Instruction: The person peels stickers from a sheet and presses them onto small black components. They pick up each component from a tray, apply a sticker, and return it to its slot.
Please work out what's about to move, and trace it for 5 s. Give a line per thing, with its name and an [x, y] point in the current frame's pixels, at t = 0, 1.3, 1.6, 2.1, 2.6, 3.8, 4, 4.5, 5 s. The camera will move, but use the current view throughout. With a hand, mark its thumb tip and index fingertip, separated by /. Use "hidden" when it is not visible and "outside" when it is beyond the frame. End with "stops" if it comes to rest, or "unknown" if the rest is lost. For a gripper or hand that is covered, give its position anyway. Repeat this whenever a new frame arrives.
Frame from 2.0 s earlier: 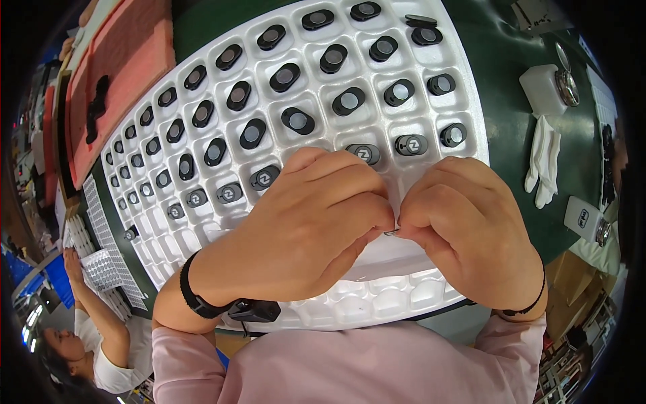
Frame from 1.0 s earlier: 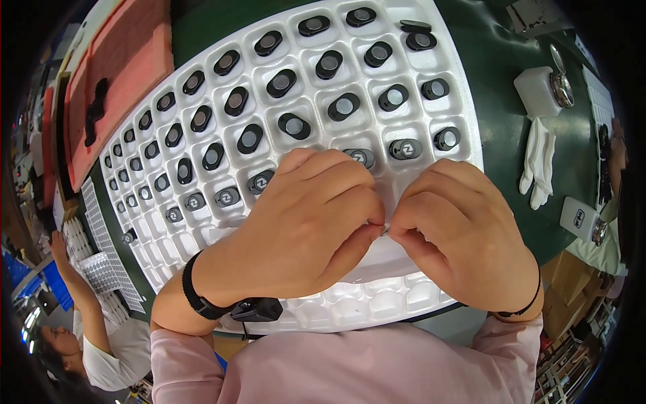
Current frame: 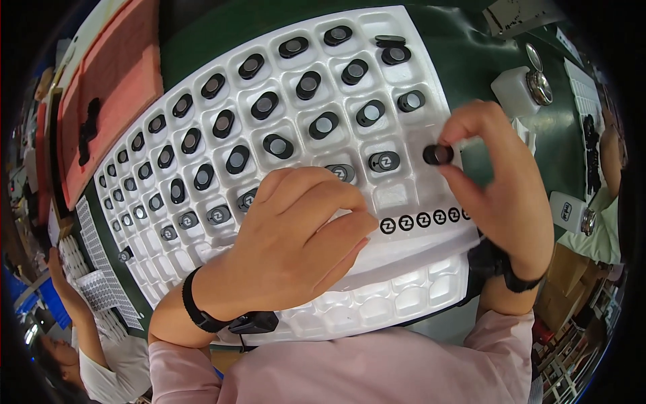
black oval component: [437, 155] [322, 253] [326, 252] [368, 250] [372, 250] [371, 256] [374, 266] [380, 265] [371, 255]
round black logo sticker: hidden hidden hidden [400, 240] [413, 224] [372, 243] [383, 245] [400, 242] [408, 248]
left hand: [345, 238]/[371, 219] [331, 253]/[337, 238] [323, 254]/[334, 235] [353, 262]/[375, 237] [352, 254]/[385, 241] [377, 271]/[387, 244] [376, 267]/[392, 245] [366, 261]/[395, 235] [372, 267]/[388, 234]
right hand: [450, 174]/[448, 145] [366, 276]/[364, 266] [355, 283]/[357, 271] [373, 261]/[410, 245] [375, 274]/[422, 232] [362, 280]/[367, 264] [365, 283]/[373, 264] [376, 279]/[411, 259] [379, 266]/[414, 282]

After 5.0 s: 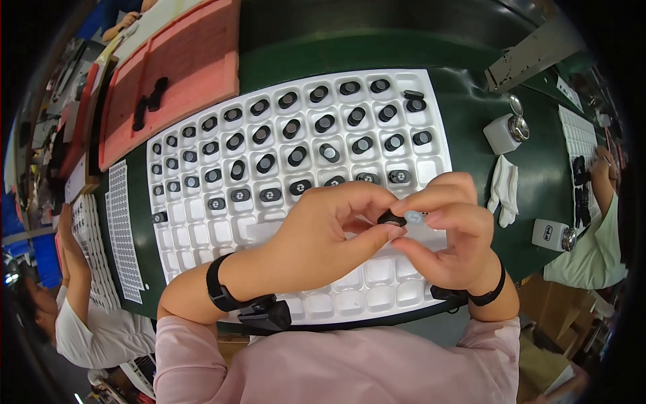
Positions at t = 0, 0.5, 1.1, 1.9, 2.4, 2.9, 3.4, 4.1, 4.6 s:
black oval component: [391, 219] [400, 230] [399, 213] [36, 139] hidden hidden hidden hidden hidden
black oval component: [422, 138] [422, 138] [422, 138] [422, 138] [422, 138] [422, 138] [422, 130] [438, 217] [418, 207]
round black logo sticker: [414, 216] [449, 225] [464, 205] hidden hidden [499, 113] [496, 114] hidden hidden
left hand: [389, 235]/[400, 214] [390, 244]/[404, 222] [387, 226]/[404, 205] [35, 137]/[32, 137] [35, 136]/[36, 138] [409, 160]/[406, 144] [410, 146]/[408, 125] [408, 236]/[420, 210] [401, 229]/[413, 192]
right hand: [392, 240]/[419, 222] [417, 238]/[456, 232] [430, 231]/[469, 212] [440, 203]/[465, 175] [470, 180]/[504, 155] [487, 139]/[500, 113] [485, 142]/[496, 111] [415, 226]/[432, 179] [449, 194]/[456, 163]

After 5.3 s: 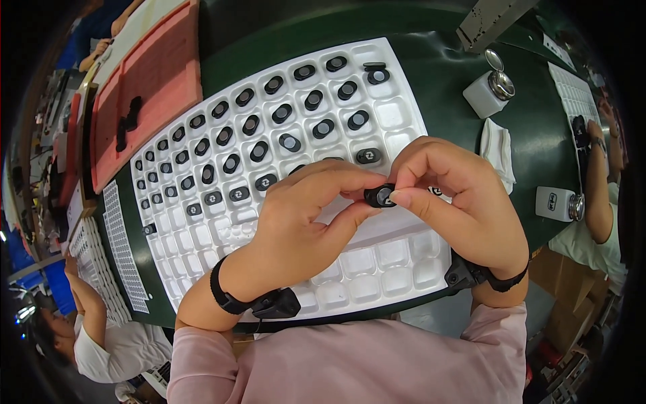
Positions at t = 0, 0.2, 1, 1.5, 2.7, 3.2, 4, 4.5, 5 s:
black oval component: [381, 196] [381, 197] [381, 199] [381, 199] [382, 188] [401, 145] [391, 136] [353, 141] [295, 151]
stack of black oval components: hidden hidden hidden hidden hidden hidden [279, 162] [354, 141] [296, 154]
round black logo sticker: [386, 196] [387, 197] [386, 198] [386, 198] [385, 188] [403, 145] hidden hidden hidden
right hand: [402, 197]/[405, 193] [401, 199]/[404, 195] [396, 197]/[401, 192] [394, 197]/[399, 192] [395, 201]/[383, 169] [409, 159]/[400, 130] [399, 146]/[390, 129] [365, 149]/[359, 132] [308, 165]/[297, 147]

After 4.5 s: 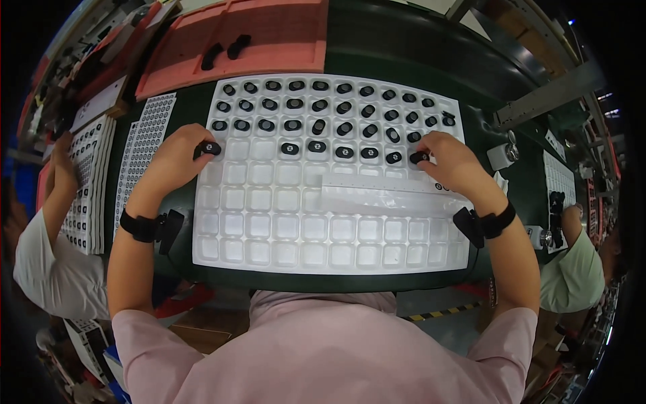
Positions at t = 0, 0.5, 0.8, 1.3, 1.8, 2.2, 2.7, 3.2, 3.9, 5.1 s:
black oval component: [420, 156] [389, 144] [366, 141] [324, 128] [284, 108] hidden hidden hidden hidden hidden
black oval component: [209, 147] [214, 153] [214, 155] [220, 159] [252, 160] [257, 142] hidden hidden hidden hidden
stack of black oval components: [416, 158] [381, 148] [358, 147] [321, 134] [275, 126] [276, 135] [247, 66] [225, 57] [219, 57] [219, 57]
round black logo sticker: [438, 186] [438, 186] [438, 186] [438, 186] [438, 186] [438, 186] [438, 186] [438, 186] [438, 186] [357, 210]
clear sticker backing strip: [389, 195] [389, 195] [389, 195] [389, 195] [389, 195] [389, 195] [389, 195] [389, 195] [389, 195] [342, 225]
left hand: [204, 158]/[208, 144] [210, 162]/[212, 150] [210, 166]/[211, 152] [218, 172]/[219, 156] [246, 174]/[247, 160] [264, 149]/[268, 146] [248, 55]/[244, 69] [217, 44]/[214, 53] [314, 147]/[317, 138] [331, 225]/[338, 206]
right hand: [427, 163]/[426, 151] [396, 157]/[393, 142] [373, 153]/[370, 138] [328, 144]/[326, 129] [278, 129]/[280, 114] [277, 134]/[280, 124] [387, 120]/[376, 101] [472, 170]/[464, 157] [495, 201]/[495, 195] [450, 121]/[445, 111]

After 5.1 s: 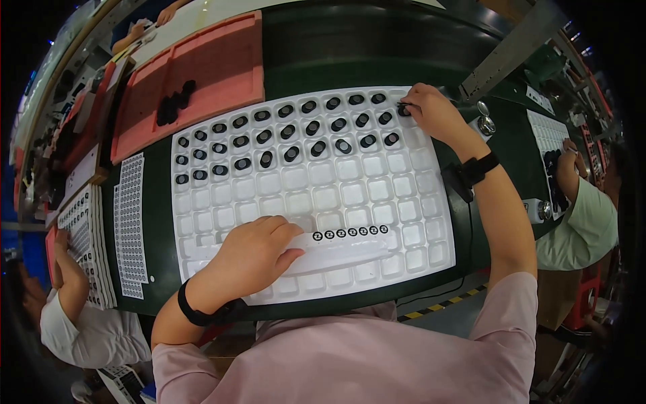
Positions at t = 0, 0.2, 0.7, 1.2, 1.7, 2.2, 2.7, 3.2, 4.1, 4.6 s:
black oval component: [405, 110] [410, 109] [308, 194] [326, 171] [325, 177] [325, 176] [317, 174] stops
black oval component: [403, 104] [408, 102] [301, 186] [298, 182] stops
round black logo sticker: [317, 235] [318, 236] [326, 231] [326, 231] [326, 231] [326, 231] [326, 231] [326, 231] [310, 215] [311, 216]
clear sticker backing strip: [308, 250] [308, 251] [308, 247] [308, 247] [308, 247] [308, 247] [315, 244] [294, 222] stops
left hand: [296, 254]/[298, 234] [296, 255]/[297, 236] [295, 207]/[291, 182] [297, 191]/[295, 177] [293, 194]/[294, 182] [289, 198]/[291, 180] [305, 247]/[310, 226] [286, 221]/[286, 201] [287, 216]/[290, 212] [291, 216]/[292, 211]
right hand: [413, 109]/[405, 100] [415, 108]/[409, 100] [322, 188]/[305, 179] [334, 174]/[327, 166] [336, 179]/[330, 168] [338, 181]/[333, 168] [349, 167]/[345, 154] [317, 205]/[310, 192] [314, 214]/[312, 204] [317, 214]/[313, 201]

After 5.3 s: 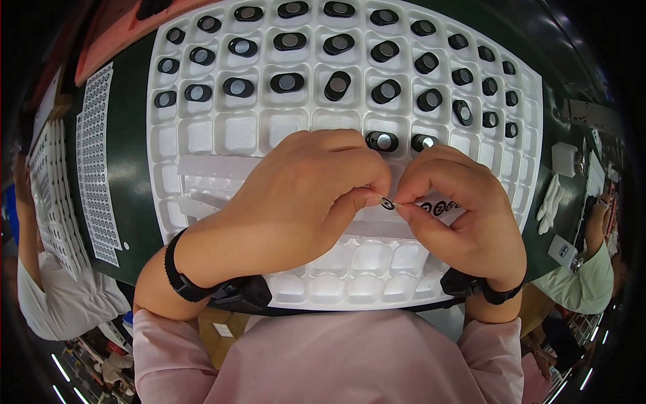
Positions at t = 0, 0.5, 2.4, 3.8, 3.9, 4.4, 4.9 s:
round black logo sticker: [388, 204] [389, 195] [381, 142] stops
clear sticker backing strip: [363, 222] [364, 223] [349, 209] stops
left hand: [363, 194]/[370, 196] [366, 195]/[365, 190] [345, 151]/[360, 131] unknown
right hand: [412, 214]/[411, 205] [411, 207]/[415, 194] [399, 139]/[409, 137] [400, 140]/[409, 139] [400, 140]/[411, 138] [407, 135]/[419, 134] [411, 181]/[423, 172]

